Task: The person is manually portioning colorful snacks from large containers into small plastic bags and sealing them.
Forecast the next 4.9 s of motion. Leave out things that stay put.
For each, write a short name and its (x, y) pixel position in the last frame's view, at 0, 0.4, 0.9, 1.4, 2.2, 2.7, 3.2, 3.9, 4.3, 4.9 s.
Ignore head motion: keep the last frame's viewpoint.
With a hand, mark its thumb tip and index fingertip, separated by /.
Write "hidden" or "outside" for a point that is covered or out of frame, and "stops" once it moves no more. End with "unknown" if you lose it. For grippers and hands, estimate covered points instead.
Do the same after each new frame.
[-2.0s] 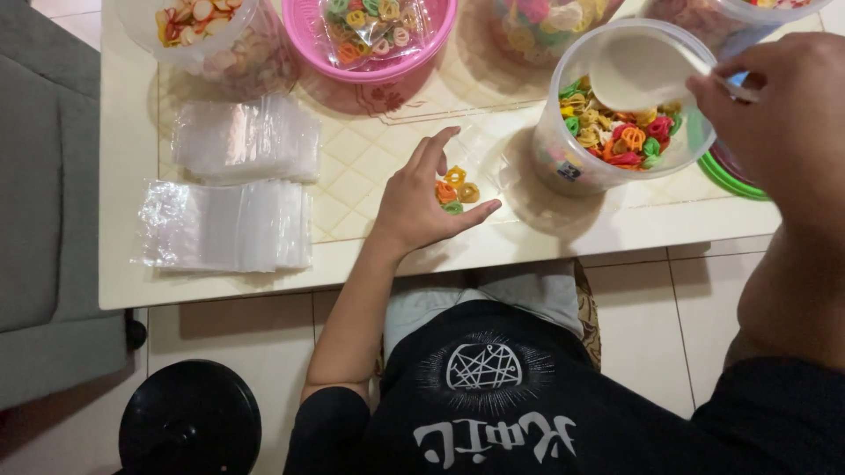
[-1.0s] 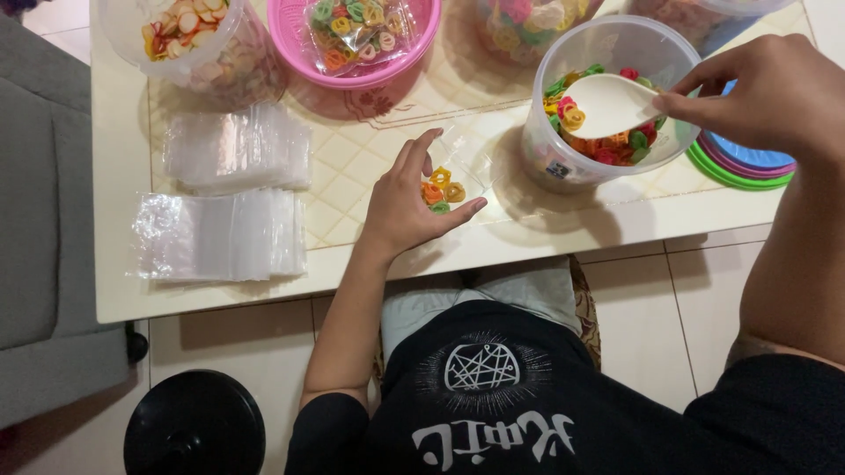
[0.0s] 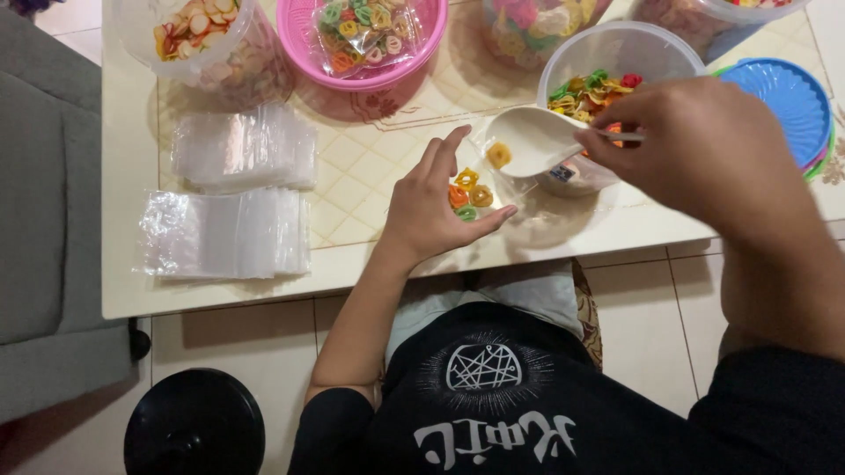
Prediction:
white plastic spoon: (554, 139) (643, 91) (622, 119) stops
small clear bag of colorful ring snacks: (469, 193) (424, 179) (410, 168) (408, 163) (407, 174) (415, 176) (409, 166) (409, 163) (396, 156) (404, 153)
left hand: (511, 212)/(469, 130) (460, 173)/(406, 134) (413, 134)/(385, 129) (419, 151)/(418, 139) (426, 162)/(423, 162) (419, 157)/(421, 152) (407, 146)/(406, 134) (418, 157)/(417, 151) (396, 144)/(404, 147) (413, 161)/(411, 144)
right hand: (588, 136)/(606, 139) (673, 98)/(693, 90) (446, 219)/(456, 155) (413, 169)/(411, 160) (412, 182)/(410, 171) (403, 195)/(409, 178) (406, 200)/(407, 177) (413, 173)/(413, 167) (422, 174)/(416, 177) (419, 183)/(415, 177)

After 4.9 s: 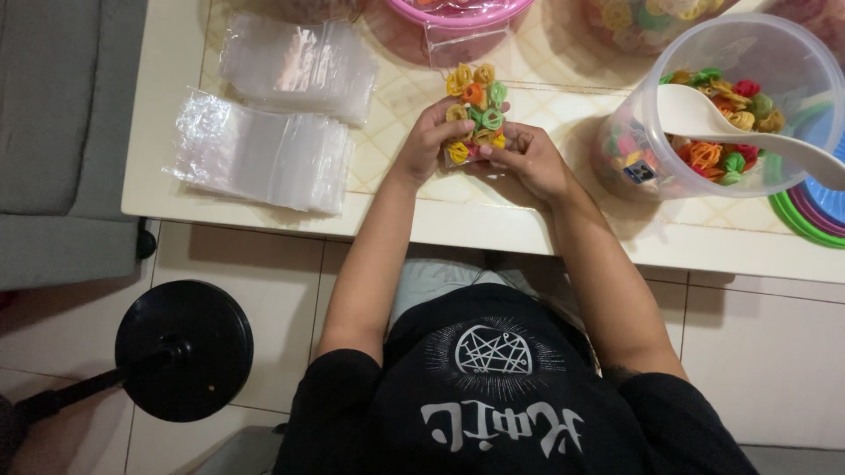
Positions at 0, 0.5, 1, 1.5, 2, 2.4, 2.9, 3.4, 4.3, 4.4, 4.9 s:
small clear bag of colorful ring snacks: (475, 111) (484, 98) (484, 98) (486, 101) (490, 106) (490, 107) (489, 107) (489, 107) (487, 110) (488, 110) (466, 128)
left hand: (487, 122)/(488, 103) (490, 151)/(496, 95) (489, 147)/(496, 97) (491, 155)/(500, 102) (487, 158)/(497, 110) (483, 156)/(494, 112) (485, 156)/(495, 112) (479, 127)/(493, 107) (477, 119)/(494, 108) (477, 118)/(494, 107) (470, 100)/(473, 85)
right hand: (480, 148)/(477, 140) (489, 136)/(488, 133) (489, 134)/(486, 130) (489, 134)/(485, 128) (501, 114)/(484, 131) (512, 108)/(486, 130) (511, 104)/(483, 128) (508, 97)/(485, 129) (506, 97)/(488, 132) (506, 96)/(487, 128) (478, 138)/(482, 124)

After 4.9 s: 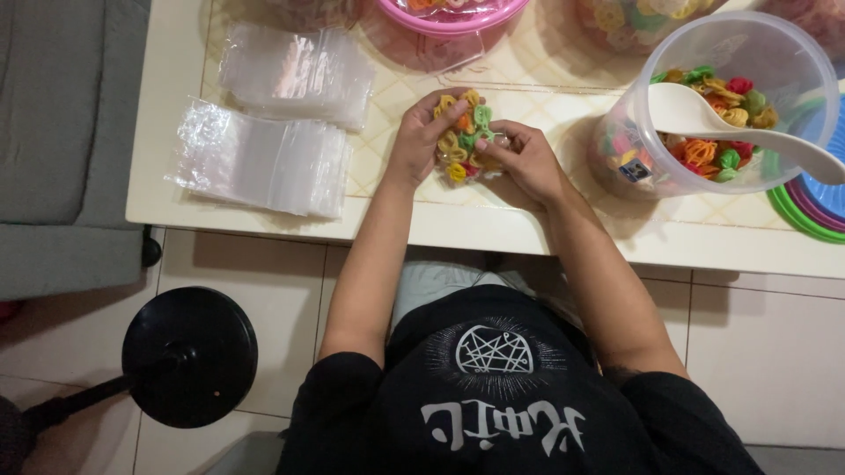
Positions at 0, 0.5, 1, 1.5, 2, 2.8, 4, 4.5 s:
white plastic spoon: (725, 128) (725, 128) (725, 128) (764, 94) (733, 125) (751, 95) (748, 115) (746, 119)
small clear bag of colorful ring snacks: (462, 132) (456, 145) (478, 164) (496, 153) (499, 155) (504, 159) (505, 164) (473, 154)
left hand: (465, 104)/(468, 90) (450, 95)/(446, 84) (505, 123)/(470, 91) (524, 173)/(497, 101) (527, 177)/(507, 99) (533, 180)/(519, 94) (544, 196)/(503, 100) (486, 123)/(450, 95)
right hand: (475, 141)/(479, 128) (465, 173)/(486, 123) (749, 126)/(806, 78) (790, 114)/(796, 88) (737, 136)/(764, 129) (784, 101)/(803, 105) (782, 121)/(803, 123) (728, 136)/(732, 120)

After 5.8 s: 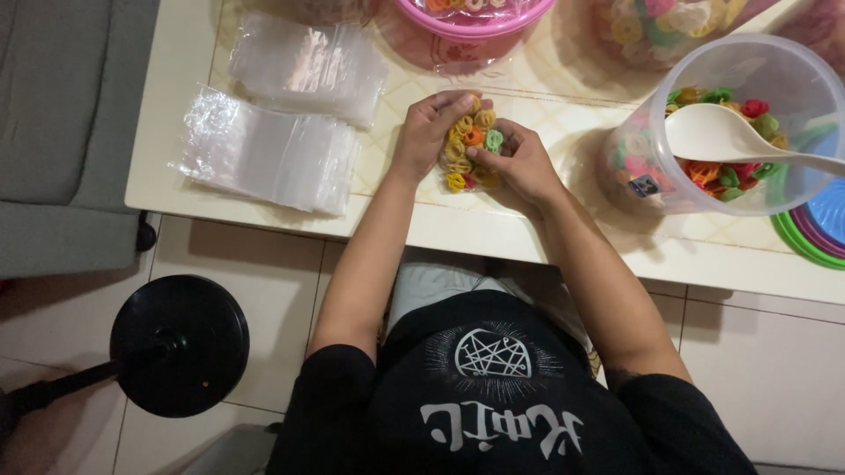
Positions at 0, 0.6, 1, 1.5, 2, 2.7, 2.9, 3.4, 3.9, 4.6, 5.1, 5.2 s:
small clear bag of colorful ring snacks: (470, 148) (472, 150) (469, 151) (470, 159) (472, 166) (469, 162) (469, 161) (458, 146) (459, 153) (462, 160) (463, 154) (463, 153)
left hand: (480, 98)/(481, 95) (479, 100)/(483, 98) (467, 92)/(469, 98) (474, 101)/(472, 115) (485, 111)/(480, 112) (459, 91)/(472, 102) (458, 95)/(470, 106) (446, 87)/(453, 92) (436, 85)/(456, 97) (464, 102)/(457, 105) (461, 96)/(463, 97) (461, 98)/(462, 97)
right hand: (453, 155)/(464, 137) (502, 100)/(495, 106) (487, 94)/(486, 103) (481, 104)/(482, 108) (480, 108)/(482, 108) (497, 94)/(487, 103) (496, 97)/(486, 108) (467, 81)/(461, 92) (484, 85)/(466, 92) (457, 101)/(461, 103) (468, 92)/(466, 93) (472, 91)/(467, 93)

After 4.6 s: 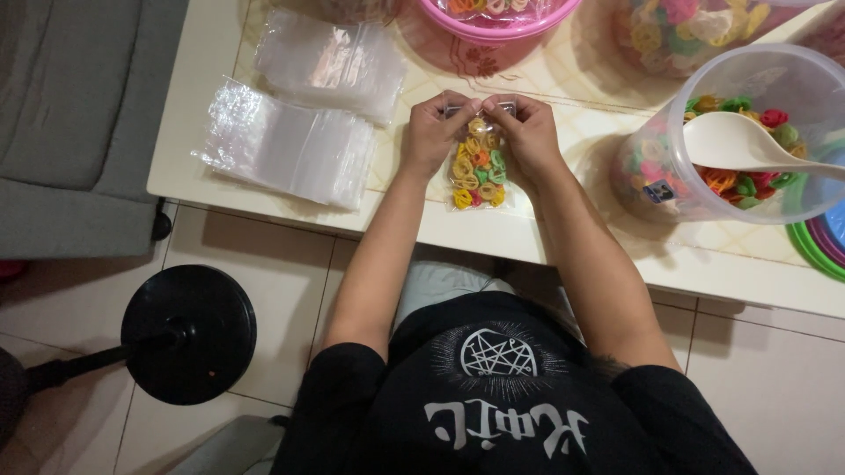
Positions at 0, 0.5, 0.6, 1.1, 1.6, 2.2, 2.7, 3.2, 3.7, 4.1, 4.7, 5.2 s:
small clear bag of colorful ring snacks: (478, 161) (480, 155) (480, 154) (481, 157) (481, 160) (478, 148) (483, 147) (493, 153) (554, 151) (607, 135) (605, 55) (622, 62)
clear tub of colorful ring snacks: (739, 140) (739, 140) (739, 140) (739, 140) (739, 140) (739, 140) (770, 149) (832, 188) stops
pink plastic basket: (499, 13) (499, 13) (499, 13) (499, 13) (499, 13) (499, 13) (499, 13) (499, 13) outside (525, 56) (535, 129) (535, 129)
clear bag of pale ring snacks: (495, 7) (495, 7) (495, 7) (495, 7) (495, 7) (495, 7) (495, 7) (495, 7) (495, 7) (495, 7) (551, 153) (566, 162)
left hand: (482, 104)/(476, 107) (481, 97)/(482, 98) (480, 99)/(481, 98) (475, 101)/(479, 98) (476, 102)/(477, 98) (474, 87)/(476, 85) (477, 87)/(482, 84) (491, 85)/(502, 87) (479, 10)/(485, 44) (490, 122)/(489, 134) (512, 159)/(502, 158) (539, 145)/(508, 59)
right hand: (476, 102)/(479, 104) (487, 93)/(484, 94) (491, 93)/(486, 94) (485, 94)/(481, 98) (483, 98)/(484, 98) (466, 134)/(475, 114) (596, 92)/(688, 80) (630, 125)/(661, 100) (550, 138)/(561, 123) (611, 128)/(631, 120) (602, 63)/(628, 41) (647, 60)/(657, 42)

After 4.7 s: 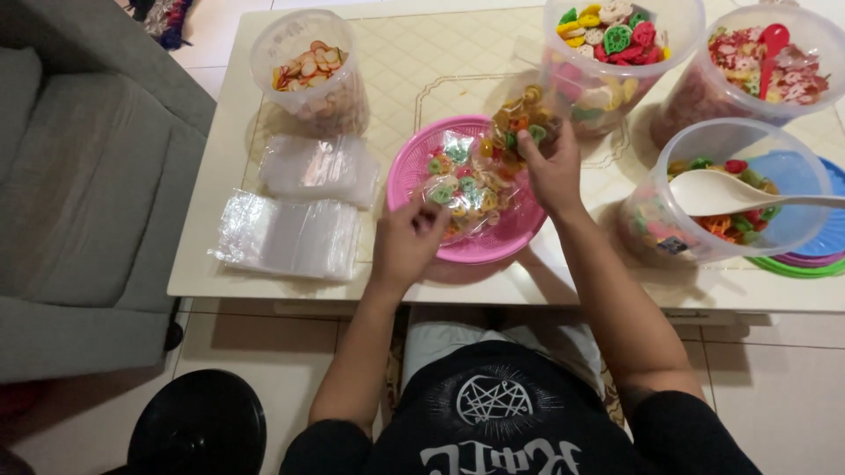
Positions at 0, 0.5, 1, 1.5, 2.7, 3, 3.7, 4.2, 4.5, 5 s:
small clear bag of colorful ring snacks: (520, 129) (531, 132) (505, 143) (469, 160) (480, 178) (440, 177) (421, 167) (413, 163) (415, 160) (413, 155)
clear bag of mixed colorful snacks: hidden hidden (456, 154) (447, 150) (416, 148) (417, 130) (403, 140) (394, 135) (399, 136) (401, 133)
clear bag of mixed colorful snacks: hidden hidden hidden hidden hidden hidden (485, 170) (480, 168) (504, 124) (443, 155)
left hand: (460, 213)/(454, 213) (487, 201)/(447, 143) (457, 181)/(445, 155) (476, 165)/(454, 129) (443, 166)/(412, 137) (414, 147)/(408, 130) (447, 166)/(398, 137) (441, 166)/(388, 134) (444, 160)/(393, 136) (435, 173)/(403, 140)
right hand: (519, 135)/(534, 118) (547, 128)/(551, 115) (514, 144)/(517, 130) (468, 170)/(479, 115) (488, 151)/(481, 132) (448, 143)/(443, 134) (496, 205)/(489, 158) (491, 194)/(496, 176) (497, 151)/(515, 126) (449, 176)/(456, 150)

